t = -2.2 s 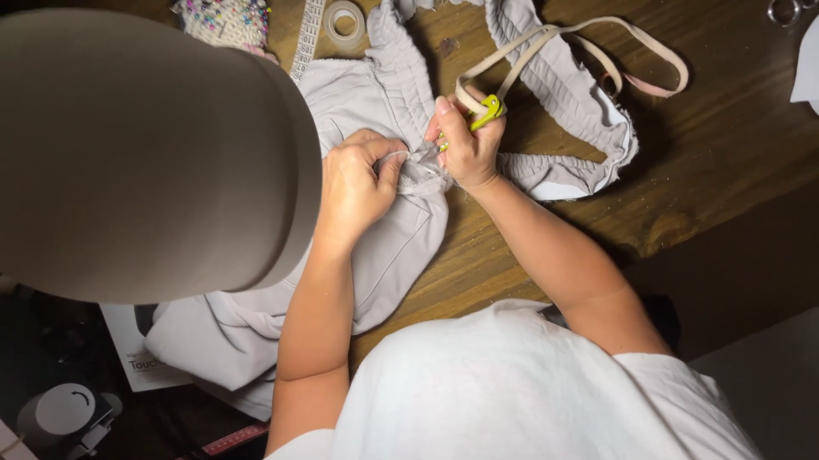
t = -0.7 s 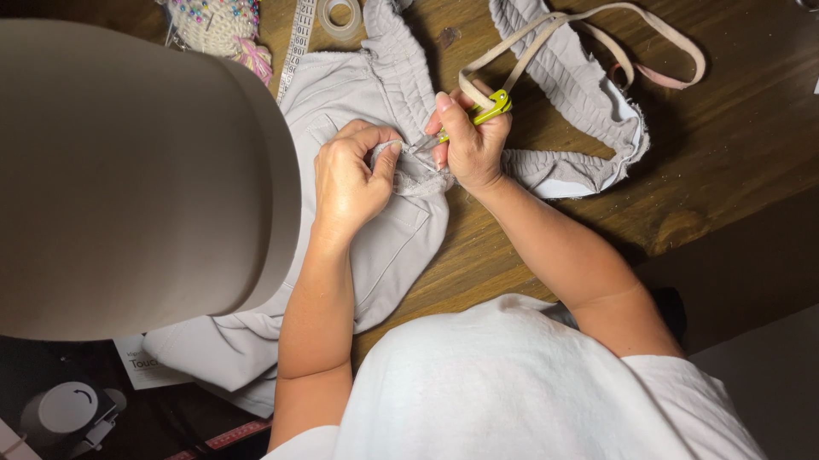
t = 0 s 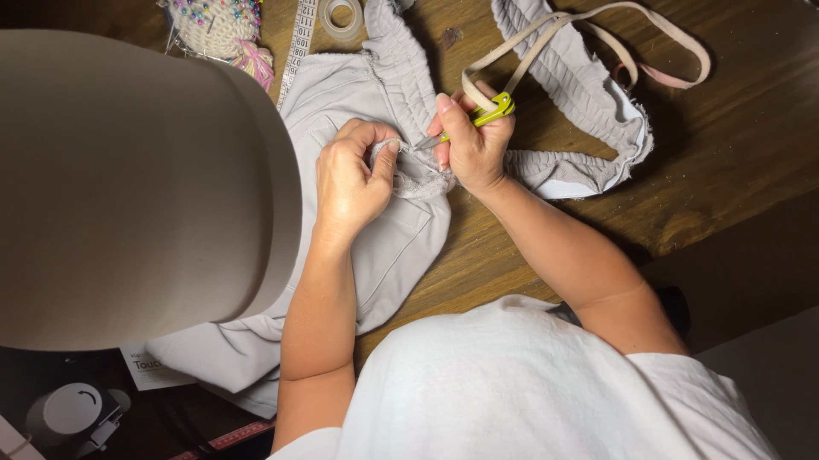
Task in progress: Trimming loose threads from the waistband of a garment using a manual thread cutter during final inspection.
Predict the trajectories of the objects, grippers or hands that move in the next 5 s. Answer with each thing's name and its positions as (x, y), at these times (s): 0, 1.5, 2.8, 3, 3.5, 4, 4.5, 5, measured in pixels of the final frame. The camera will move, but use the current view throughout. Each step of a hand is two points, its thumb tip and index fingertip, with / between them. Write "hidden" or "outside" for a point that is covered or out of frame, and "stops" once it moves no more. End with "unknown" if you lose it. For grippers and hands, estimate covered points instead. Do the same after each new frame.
right hand: (444, 95)/(446, 122) (458, 81)/(442, 111) (437, 96)/(439, 123) (446, 89)/(449, 113) (438, 94)/(438, 120) (444, 88)/(444, 118) (435, 97)/(438, 121) (449, 86)/(446, 92)

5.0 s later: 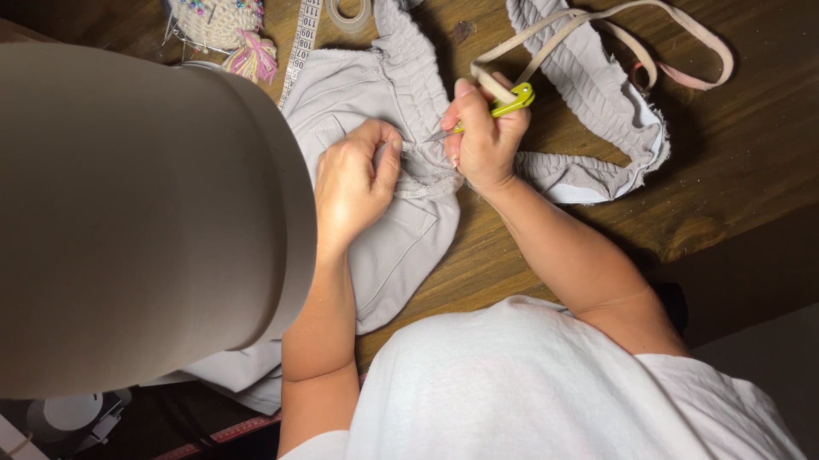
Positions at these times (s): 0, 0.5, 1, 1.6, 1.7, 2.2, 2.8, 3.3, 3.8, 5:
yellow-green thread snips with beige strap: (479, 119) (474, 122) (468, 125) (465, 123) (463, 126) (466, 122) (455, 133) (463, 126) (457, 127) (455, 128)
right hand: (462, 87)/(458, 92) (462, 91)/(452, 121) (455, 90)/(447, 123) (446, 87)/(441, 124) (443, 90)/(440, 122) (445, 91)/(446, 121) (432, 104)/(432, 131) (457, 90)/(438, 127) (435, 95)/(439, 124) (433, 98)/(439, 126)

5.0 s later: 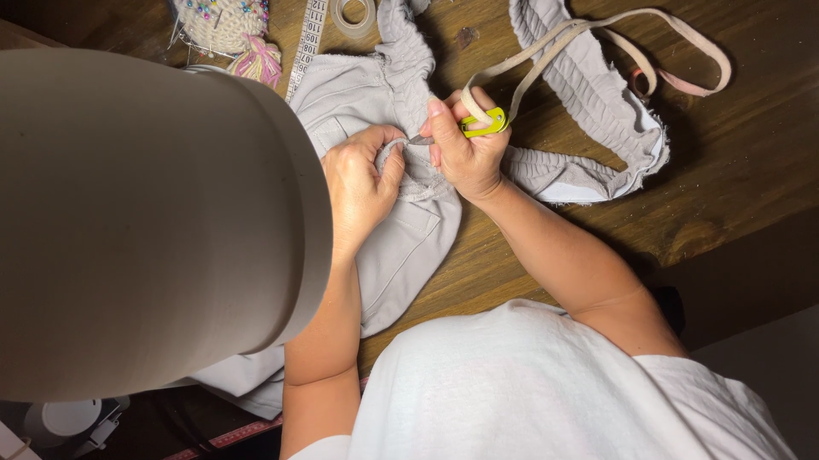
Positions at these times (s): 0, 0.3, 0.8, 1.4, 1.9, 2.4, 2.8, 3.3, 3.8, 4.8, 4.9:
yellow-green thread snips with beige strap: (458, 130) (484, 123) (464, 122) (465, 119) (461, 117) (455, 117) (462, 116) (463, 119) (458, 119) (462, 110) (463, 113)
right hand: (437, 101)/(442, 129) (475, 82)/(453, 120) (458, 80)/(443, 116) (456, 78)/(441, 122) (453, 76)/(437, 123) (434, 86)/(433, 122) (444, 83)/(445, 116) (450, 85)/(446, 117) (442, 77)/(435, 117) (460, 77)/(441, 113) (463, 76)/(444, 114)

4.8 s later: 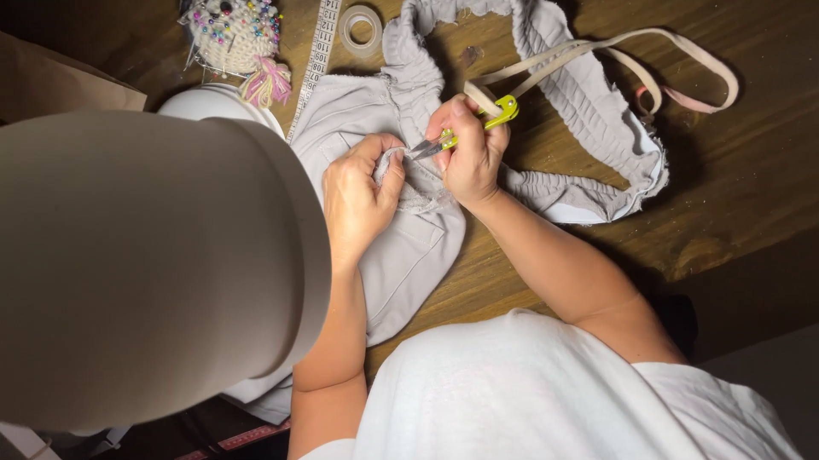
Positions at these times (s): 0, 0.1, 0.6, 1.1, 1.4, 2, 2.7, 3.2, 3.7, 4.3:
right hand: (460, 99)/(442, 132) (463, 99)/(445, 133) (468, 93)/(453, 127) (456, 92)/(446, 129) (458, 94)/(450, 130) (456, 97)/(437, 134) (475, 97)/(437, 138) (456, 99)/(440, 136) (434, 101)/(427, 138) (452, 97)/(439, 133)

